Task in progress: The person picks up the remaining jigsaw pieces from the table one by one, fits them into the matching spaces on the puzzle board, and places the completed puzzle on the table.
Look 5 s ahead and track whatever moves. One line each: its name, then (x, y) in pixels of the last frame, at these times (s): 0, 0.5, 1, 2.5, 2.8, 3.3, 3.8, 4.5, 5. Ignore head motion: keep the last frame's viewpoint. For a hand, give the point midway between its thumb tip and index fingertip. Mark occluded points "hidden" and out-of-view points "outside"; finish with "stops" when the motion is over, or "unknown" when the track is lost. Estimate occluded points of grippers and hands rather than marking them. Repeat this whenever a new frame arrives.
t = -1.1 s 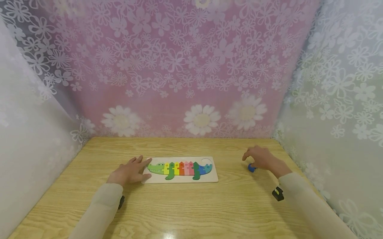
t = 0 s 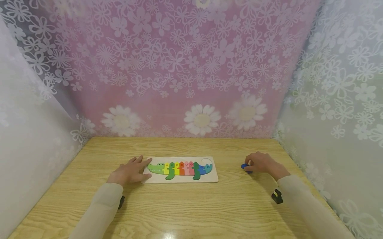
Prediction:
dark blue puzzle piece: (247, 167) (246, 167) (247, 168) (228, 159) (220, 165) (220, 166) (221, 166) (212, 159) (207, 158)
right hand: (248, 168) (246, 168) (248, 169) (230, 156) (225, 160) (222, 167) (224, 166) (213, 160) (208, 159)

